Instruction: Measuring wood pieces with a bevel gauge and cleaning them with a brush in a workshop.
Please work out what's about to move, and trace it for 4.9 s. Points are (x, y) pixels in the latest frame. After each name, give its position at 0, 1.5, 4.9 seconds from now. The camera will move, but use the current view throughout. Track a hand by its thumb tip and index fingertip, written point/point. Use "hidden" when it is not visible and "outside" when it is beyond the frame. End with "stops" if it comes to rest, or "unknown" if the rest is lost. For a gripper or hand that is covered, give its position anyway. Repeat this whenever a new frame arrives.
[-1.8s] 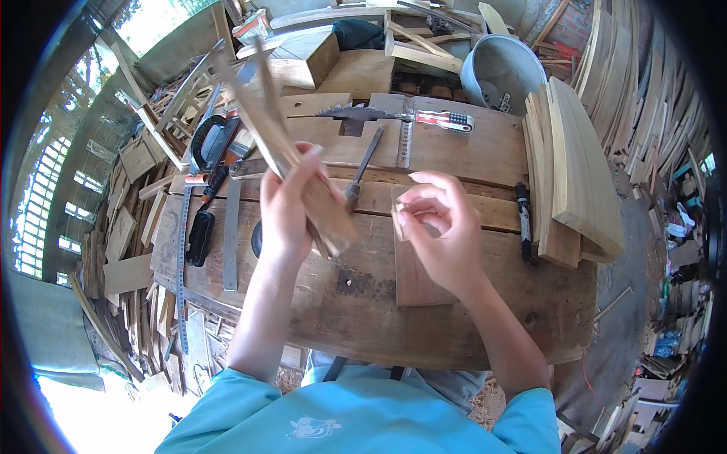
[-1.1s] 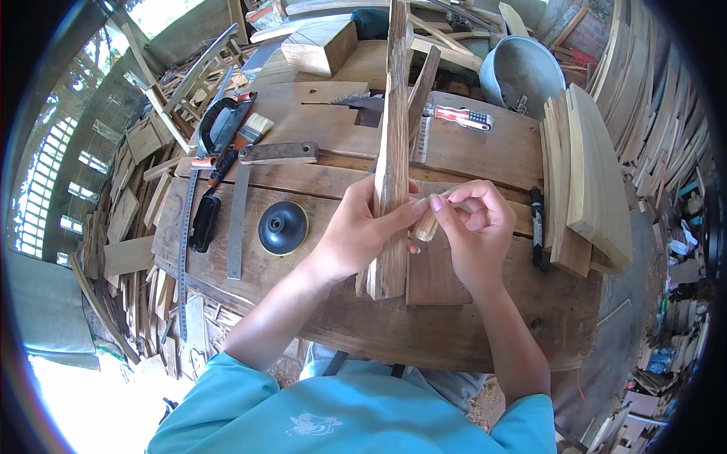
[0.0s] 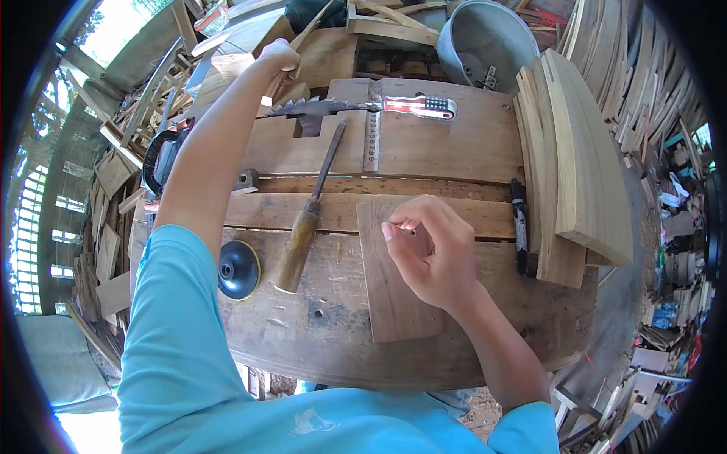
bundle of long wood strips: (290, 57) (286, 71) (286, 71)
bevel gauge with wooden handle: (239, 182) (239, 182) (358, 166)
left hand: (291, 76)/(286, 67) (214, 261)/(198, 264) (137, 448)/(110, 411)
right hand: (389, 228)/(397, 225) (408, 203)/(410, 201) (436, 170)/(435, 163)

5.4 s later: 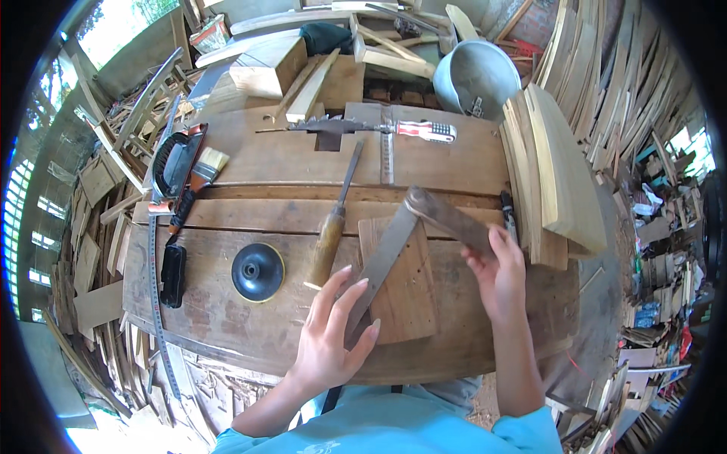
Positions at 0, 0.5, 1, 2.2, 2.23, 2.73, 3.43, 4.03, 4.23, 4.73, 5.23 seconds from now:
bevel gauge with wooden handle: (416, 200) (451, 219) (442, 230) (436, 221) (436, 220) (437, 218) (437, 217) (439, 213) (470, 235) (461, 289) (455, 306)
wooden-handled chisel: (336, 217) (324, 212) (314, 204) stops
round black sanding pad: (258, 272) (254, 269) (240, 271) stops
left hand: (372, 325)/(362, 284) (333, 295)/(324, 261) (315, 275)/(304, 245) (323, 279)/(313, 247) (324, 279)/(314, 248) (325, 278)/(314, 247) (323, 279)/(314, 247) (317, 278)/(314, 254) (331, 293)/(329, 274) (332, 324)/(328, 317) (319, 326)/(316, 315)
right hand: (496, 228)/(485, 227) (496, 285)/(491, 279) (455, 306)/(461, 275) (453, 295)/(460, 264) (453, 295)/(460, 264) (454, 293)/(459, 262) (449, 301)/(464, 261) (472, 265)/(492, 230) (500, 227)/(515, 210) (424, 187)/(447, 207) (425, 207)/(428, 206)

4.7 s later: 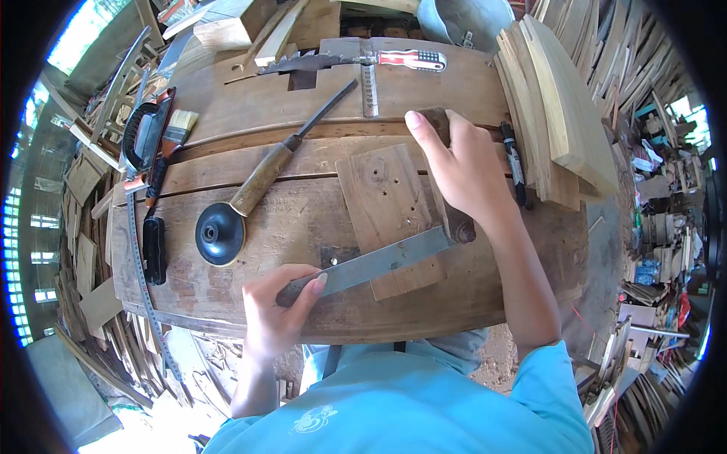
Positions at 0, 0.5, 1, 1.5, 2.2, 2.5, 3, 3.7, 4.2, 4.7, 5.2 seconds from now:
bevel gauge with wooden handle: (460, 233) (454, 246) (454, 244) (453, 245) (463, 248) (488, 231) (333, 142) (336, 144) (341, 141) (353, 137) (354, 136)
left hand: (319, 282)/(314, 274) (306, 286)/(301, 274) (298, 281)/(291, 271) (304, 282)/(297, 270) (351, 304)/(335, 276) (370, 306)/(351, 281) (366, 274)/(356, 298) (380, 271)/(357, 293) (381, 264)/(353, 287) (390, 263)/(355, 279) (392, 260)/(366, 235)
right hand: (409, 117)/(439, 141) (413, 141)/(417, 141) (415, 141)/(416, 136) (416, 148)/(414, 138) (422, 155)/(419, 144) (443, 131)/(425, 143) (428, 97)/(436, 128) (419, 100)/(418, 128) (425, 106)/(425, 121) (439, 104)/(439, 117) (446, 99)/(434, 111)

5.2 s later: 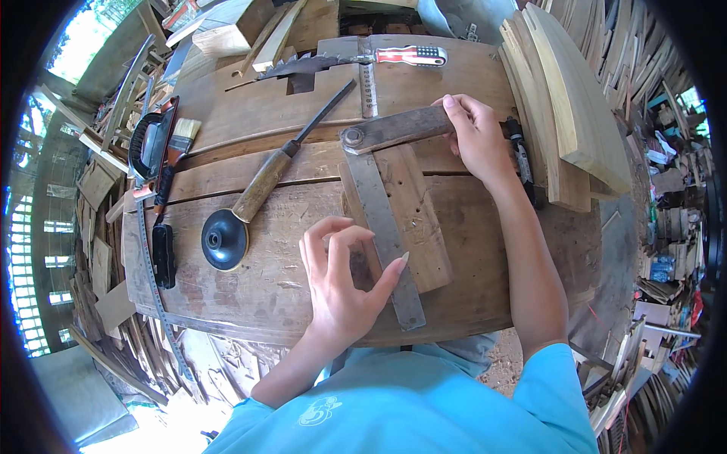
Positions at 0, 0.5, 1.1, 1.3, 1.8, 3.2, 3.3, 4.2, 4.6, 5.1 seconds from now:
bevel gauge with wooden handle: (353, 137) (355, 137) (356, 136) (356, 135) (356, 136) (332, 145) (321, 146) (241, 226) (285, 211) (289, 193)
rectangular wood block with holes: (401, 218) (401, 218) (401, 218) (401, 218) (401, 218) (401, 218) (401, 218) (408, 230) (446, 191) (436, 175)
left hand: (394, 264)/(367, 239) (395, 265)/(367, 209) (398, 265)/(366, 204) (397, 264)/(367, 205) (394, 265)/(363, 205) (374, 264)/(351, 209) (365, 259)/(329, 200) (269, 263)/(232, 232) (307, 245)/(283, 208) (300, 227)/(265, 192)
right hand: (448, 95)/(436, 107) (449, 94)/(433, 104) (448, 92)/(443, 99) (445, 94)/(444, 96) (446, 93)/(446, 94) (424, 112)/(425, 114) (419, 119)/(422, 114) (367, 215)/(383, 152) (416, 163)/(442, 116) (425, 146)/(452, 104)

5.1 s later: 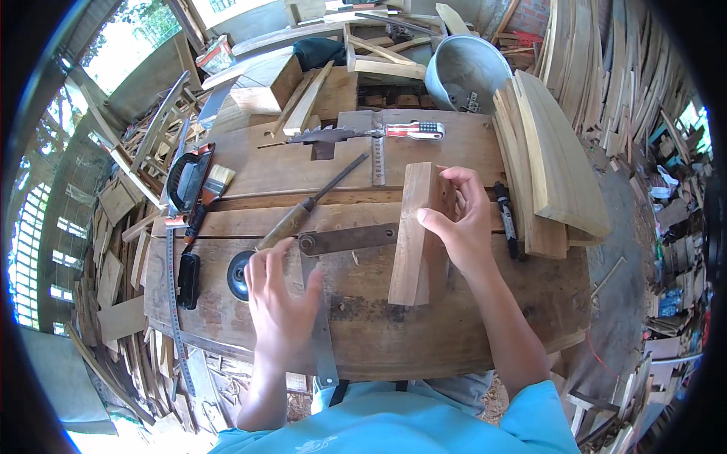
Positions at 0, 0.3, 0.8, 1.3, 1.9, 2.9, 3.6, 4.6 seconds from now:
rectangular wood block with holes: (421, 235) (406, 253) (401, 275) (284, 238) (194, 106) (230, 119) (219, 114) (219, 114)
wide tapered pale wood board: (561, 160) (561, 160) (561, 160) (561, 160) (561, 160) (561, 160) (561, 160) (548, 132)
left hand: (315, 272)/(290, 240) (399, 309)/(371, 252) (417, 332)/(400, 284) (247, 248)/(268, 236) (188, 104)/(185, 112) (220, 119)/(218, 122) (251, 175)/(246, 147) (333, 261)/(317, 223)
right hand: (419, 211)/(443, 175) (402, 245)/(421, 188) (405, 235)/(403, 199) (439, 201)/(430, 201) (427, 205)/(421, 206) (420, 212)/(415, 214) (539, 125)/(551, 112) (559, 146)/(567, 93)

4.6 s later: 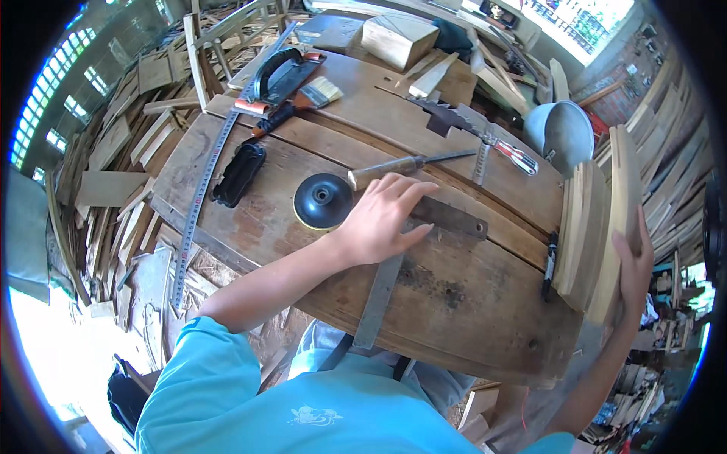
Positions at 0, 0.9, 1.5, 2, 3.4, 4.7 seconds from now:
bevel gauge with wooden handle: (407, 204) (326, 77) (337, 86) stops
wide tapered pale wood board: (617, 221) (477, 290) (452, 281) (447, 274) (447, 273) (457, 279)
paintbrush with black and orange handle: (302, 101) (302, 101) (302, 101) (302, 101) (293, 90) (531, 279)
left hand: (425, 226)/(435, 185) (346, 100)/(345, 80) (273, 110)/(278, 82) (255, 130)/(261, 96) (271, 79)/(276, 57) (411, 307)/(432, 241)
right hand: (620, 235)/(640, 204) (460, 338)/(480, 277) (461, 325)/(440, 272) (456, 316)/(434, 264) (448, 315)/(437, 261) (528, 280)/(540, 273)

